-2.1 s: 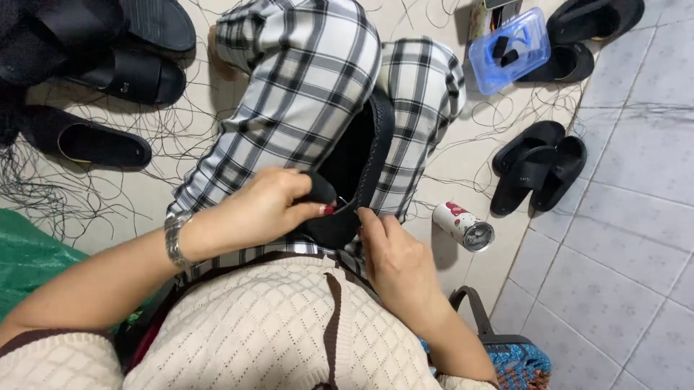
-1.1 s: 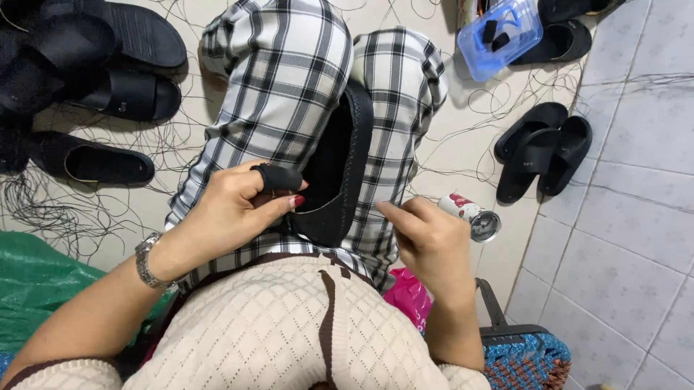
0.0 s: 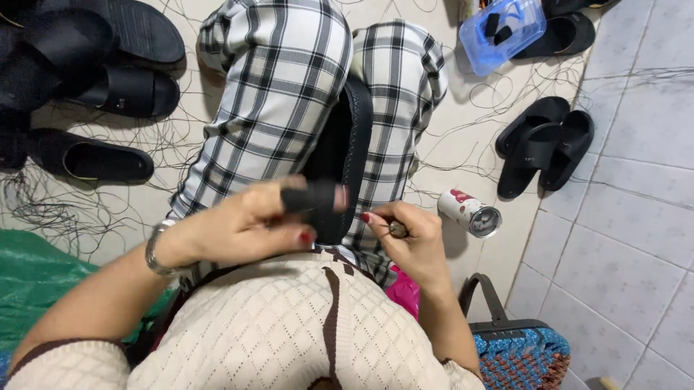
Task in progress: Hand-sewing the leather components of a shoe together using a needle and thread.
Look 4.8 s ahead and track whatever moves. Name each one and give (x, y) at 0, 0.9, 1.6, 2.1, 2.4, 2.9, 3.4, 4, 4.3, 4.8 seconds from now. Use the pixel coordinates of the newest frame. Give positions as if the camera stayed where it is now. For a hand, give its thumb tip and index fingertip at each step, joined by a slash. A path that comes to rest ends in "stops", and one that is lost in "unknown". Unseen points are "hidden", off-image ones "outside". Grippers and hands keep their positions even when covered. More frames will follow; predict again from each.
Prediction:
black leather slipper: (340, 157) (340, 160) (336, 155) (342, 159) (344, 157) (343, 154) (342, 151) (361, 168) (335, 157) (339, 154)
wooden-handled sewing awl: (396, 229) (389, 211) (389, 213) (388, 215) (377, 206) (379, 206) (372, 203) (408, 227) (386, 216) (354, 200)
black sewing thread: (357, 216) (319, 196) hidden hidden hidden hidden hidden (345, 200) (339, 196) (327, 190)
left hand: (308, 236)/(315, 227) (305, 217)/(299, 183) (307, 159)/(309, 181) (316, 225)/(297, 219) (331, 225)/(316, 225) (331, 225)/(313, 225) (332, 224)/(315, 226) (269, 215)/(254, 218) (265, 231)/(288, 206) (313, 197)/(314, 194)
right hand: (367, 217)/(372, 221) (389, 215)/(360, 195) (370, 219)/(364, 199) (387, 226)/(359, 200) (384, 221)/(358, 200) (383, 222)/(359, 203) (358, 216)/(362, 178) (394, 165)/(432, 101) (336, 177)/(369, 120) (366, 210)/(363, 199)

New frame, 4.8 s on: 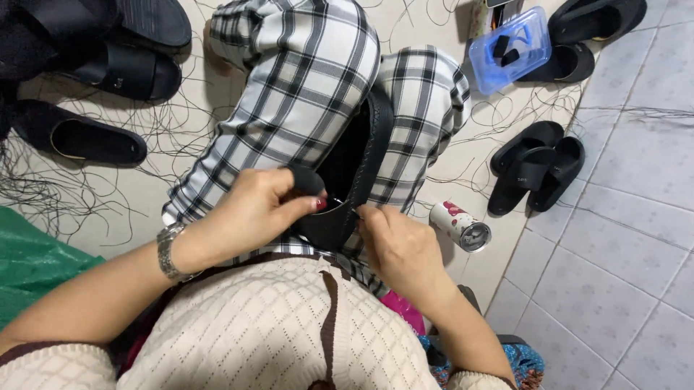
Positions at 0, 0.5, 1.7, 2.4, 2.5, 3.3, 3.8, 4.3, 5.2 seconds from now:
wooden-handled sewing awl: (357, 212) (375, 223) (371, 220) (408, 234) (420, 265) (418, 238) (416, 221) (398, 220) (367, 217)
black sewing thread: (332, 202) (318, 196) (334, 209) (362, 224) (373, 247) (404, 211) (375, 215) (317, 202) (329, 204)
left hand: (317, 208)/(318, 204) (288, 183)/(273, 179) (318, 215)/(293, 216) (310, 206)/(321, 197) (315, 206)/(325, 198) (290, 219)/(262, 220) (320, 237)/(341, 202) (143, 161)/(143, 156) (338, 236)/(319, 229)
right hand: (367, 223)/(366, 213) (412, 253)/(377, 223) (386, 242)/(364, 220) (380, 250)/(380, 247) (395, 269)/(390, 272) (487, 220)/(495, 213) (391, 214)/(389, 220) (430, 204)/(429, 182) (373, 238)/(354, 219)

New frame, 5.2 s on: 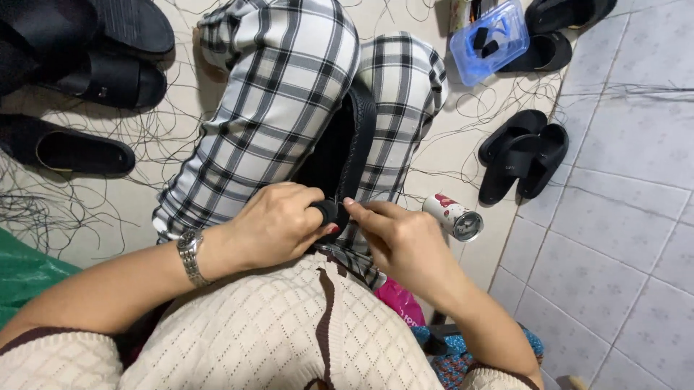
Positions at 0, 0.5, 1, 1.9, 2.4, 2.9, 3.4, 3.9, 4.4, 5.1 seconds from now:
wooden-handled sewing awl: (358, 207) (341, 204) (429, 218) (609, 248) (385, 231) (367, 209) (388, 216) (349, 201) (349, 200) (410, 243)
black sewing thread: (320, 195) (328, 194) (380, 220) (475, 204) (317, 211) (313, 180) (318, 184) (323, 188) (329, 192) (361, 204)
left hand: (330, 227)/(312, 222) (294, 223)/(316, 209) (308, 198)/(317, 179) (148, 108)/(134, 99) (262, 232)/(231, 242) (251, 125)/(219, 141) (327, 223)/(289, 220) (326, 222)/(304, 220) (304, 215)/(323, 209) (292, 193)/(303, 161)
right hand: (365, 227)/(345, 210) (368, 236)/(353, 216) (438, 250)/(421, 227) (588, 227)/(573, 205) (363, 224)/(365, 205) (377, 221)/(365, 190) (390, 233)/(358, 196) (360, 215)/(347, 203) (368, 219)/(362, 206) (397, 252)/(389, 217)

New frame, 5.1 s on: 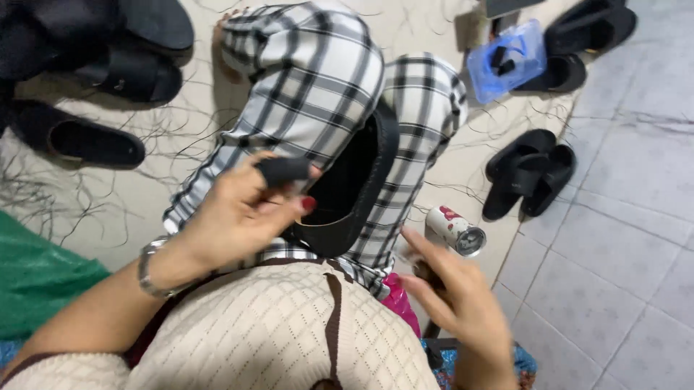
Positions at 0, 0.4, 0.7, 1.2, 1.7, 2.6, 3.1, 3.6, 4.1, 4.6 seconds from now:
wooden-handled sewing awl: (421, 268) (450, 256) (408, 247) (419, 242) hidden hidden (388, 259) (426, 231) (413, 231) (400, 230)
black sewing thread: (374, 225) (382, 236) (343, 210) (337, 215) (552, 240) (330, 208) (329, 210) (374, 224) (326, 207) (343, 220)
left hand: (308, 211)/(320, 180) (313, 221)/(310, 210) (311, 221)/(321, 201) (311, 221)/(320, 201) (89, 86)/(77, 64) (295, 219)/(284, 216) (289, 220)/(263, 226) (328, 247)/(323, 206) (173, 115)/(132, 132) (337, 240)/(305, 236)
right hand: (407, 275)/(401, 240) (411, 274)/(408, 260) (384, 259)/(384, 263) (390, 239)/(383, 214) unknown

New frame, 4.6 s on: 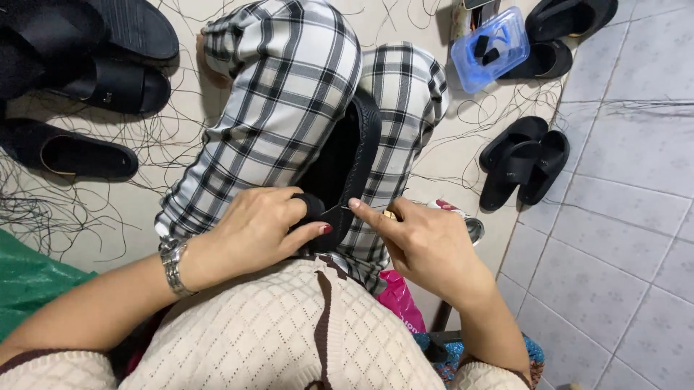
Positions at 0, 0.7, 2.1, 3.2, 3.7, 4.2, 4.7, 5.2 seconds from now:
wooden-handled sewing awl: (387, 216) (373, 218) (384, 225) (350, 206) (386, 245) (405, 234) (422, 224) (390, 214)
black sewing thread: (331, 209) hidden (314, 199) (330, 206) (330, 196) (410, 199) (321, 202) (346, 187)
left hand: (325, 229)/(294, 228) (334, 232)/(314, 229) (235, 172)/(222, 170) (318, 210)/(315, 207) (298, 200)/(312, 186) (212, 127)/(168, 115) (269, 207)/(254, 219) (318, 125)/(335, 141)
right hand: (385, 227)/(356, 208) (371, 234)/(349, 212) (403, 233)/(358, 206) (376, 231)/(359, 205) (366, 246)/(362, 238) (479, 207)/(499, 205) (421, 228)/(432, 197) (354, 195)/(358, 202)

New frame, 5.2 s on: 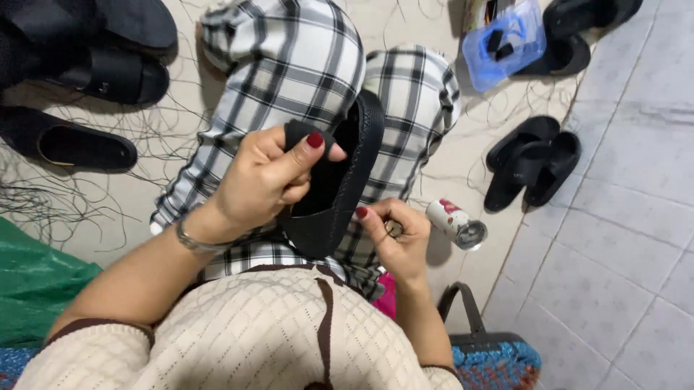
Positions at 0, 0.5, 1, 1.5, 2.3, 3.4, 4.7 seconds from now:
black leather slipper: (338, 179) (336, 181) (346, 169) (352, 164) (348, 164) (345, 176) (345, 176)
wooden-handled sewing awl: (393, 227) (392, 226) (392, 224) (380, 229) hidden (408, 252) (382, 248)
black sewing thread: (347, 200) (314, 213) hidden hidden hidden (367, 225) (320, 206)
left hand: (319, 138)/(337, 154) (278, 231)/(263, 232) (328, 231)/(293, 221) (332, 228)/(306, 224) (314, 231)/(296, 232) (302, 212)/(312, 204) (287, 212)/(281, 207)
right hand: (356, 206)/(360, 214) (354, 192)/(387, 141) (387, 227)/(359, 207) (385, 245)/(354, 208) (364, 231)/(347, 205) (430, 281)/(407, 234) (357, 235)/(369, 241)

